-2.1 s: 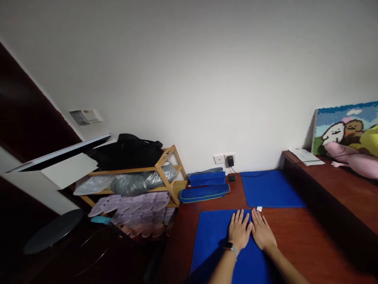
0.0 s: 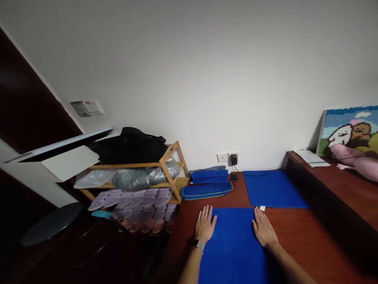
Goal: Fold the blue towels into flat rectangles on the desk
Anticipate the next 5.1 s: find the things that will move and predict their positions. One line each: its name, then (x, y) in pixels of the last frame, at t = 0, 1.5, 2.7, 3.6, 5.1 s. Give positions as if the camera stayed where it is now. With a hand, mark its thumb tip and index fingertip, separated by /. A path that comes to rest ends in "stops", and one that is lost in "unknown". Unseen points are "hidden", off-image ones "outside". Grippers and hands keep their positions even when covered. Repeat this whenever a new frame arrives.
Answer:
left hand: (216, 216)/(212, 206) (215, 219)/(210, 208) (215, 245)/(209, 229) (261, 251)/(256, 232) (265, 265)/(259, 244)
right hand: (253, 220)/(254, 209) (254, 219)/(255, 209) (258, 236)/(257, 222) (259, 248)/(259, 231) (266, 272)/(263, 250)

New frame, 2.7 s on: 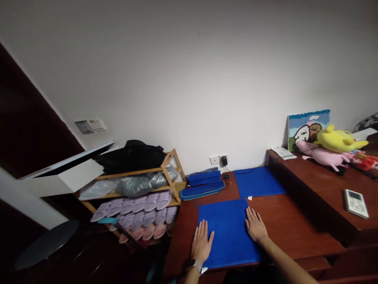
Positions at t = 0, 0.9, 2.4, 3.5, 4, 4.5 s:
left hand: (212, 233)/(206, 221) (248, 230)/(244, 217) (251, 238)/(247, 225) (209, 254)/(204, 238) (248, 251)/(244, 233) (218, 251)/(213, 235)
right hand: (246, 220)/(246, 210) (248, 229)/(247, 217) (253, 245)/(251, 231) (254, 253)/(253, 237) stops

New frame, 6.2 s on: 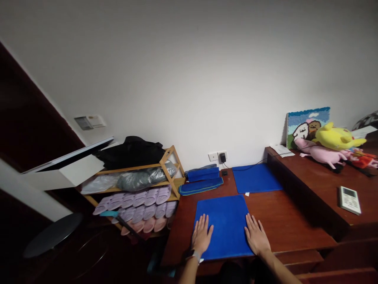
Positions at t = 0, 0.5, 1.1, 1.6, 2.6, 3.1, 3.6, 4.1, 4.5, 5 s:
left hand: (212, 226)/(208, 215) (202, 229)/(198, 218) (200, 230)/(197, 217) (209, 219)/(206, 208) (198, 220)/(195, 211) (198, 221)/(196, 212) (198, 220)/(195, 212) (236, 212)/(234, 202) (216, 216)/(212, 207) (202, 221)/(197, 211)
right hand: (246, 228)/(246, 216) (242, 217)/(243, 207) (238, 204)/(239, 195) (238, 203)/(239, 195) (238, 205)/(240, 197) (239, 205)/(241, 198) stops

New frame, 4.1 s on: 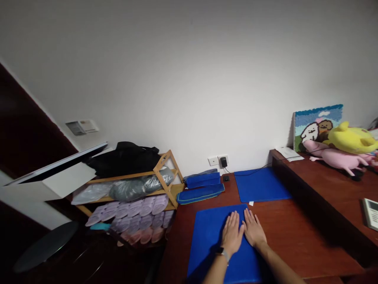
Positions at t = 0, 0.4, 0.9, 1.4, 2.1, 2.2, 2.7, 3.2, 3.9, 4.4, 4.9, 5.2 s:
left hand: (239, 226)/(237, 214) (218, 230)/(213, 218) (202, 236)/(196, 224) (199, 234)/(195, 223) (236, 216)/(232, 205) (226, 216)/(221, 206) (203, 223)/(199, 213) (203, 222)/(199, 212) (219, 217)/(216, 206) (232, 217)/(229, 206) (198, 229)/(194, 219) (202, 237)/(199, 224)

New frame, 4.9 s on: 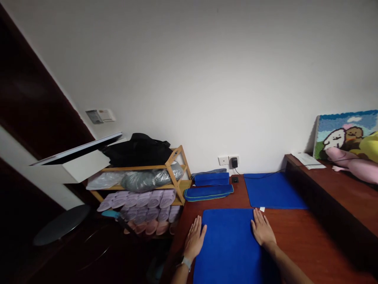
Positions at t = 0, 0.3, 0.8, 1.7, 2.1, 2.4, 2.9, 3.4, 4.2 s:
left hand: (206, 226)/(201, 216) (210, 235)/(206, 222) (210, 234)/(206, 220) (253, 241)/(250, 225) (217, 243)/(212, 226) (218, 243)/(212, 227) (218, 241)/(213, 225) (256, 257)/(253, 238) (218, 257)/(212, 239)
right hand: (252, 219)/(254, 209) (252, 219)/(254, 210) (255, 233)/(257, 221) (255, 232)/(256, 220) (255, 232)/(257, 220) (257, 239)/(258, 226) (259, 249)/(259, 234) (259, 250)/(259, 234) (262, 265)/(263, 247)

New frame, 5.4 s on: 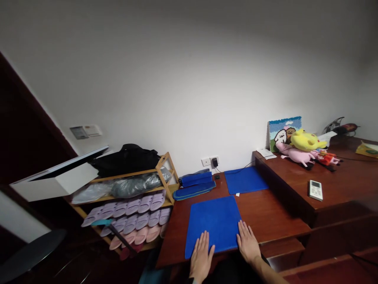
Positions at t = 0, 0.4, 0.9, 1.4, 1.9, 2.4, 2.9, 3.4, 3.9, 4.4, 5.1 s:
left hand: (212, 247)/(209, 232) (205, 250)/(201, 236) (219, 242)/(216, 228) (231, 242)/(229, 227) (206, 252)/(201, 238) (205, 252)/(201, 238) (207, 247)/(204, 233) (230, 229)/(227, 219) unknown
right hand: (237, 235)/(237, 223) (237, 236)/(238, 224) (238, 239)/(239, 227) (239, 240)/(237, 227) (239, 240)/(239, 227) (235, 229)/(237, 219) (235, 230)/(237, 219) (236, 230)/(236, 219) (235, 230)/(237, 219) (233, 219)/(234, 210) (234, 222)/(233, 212)

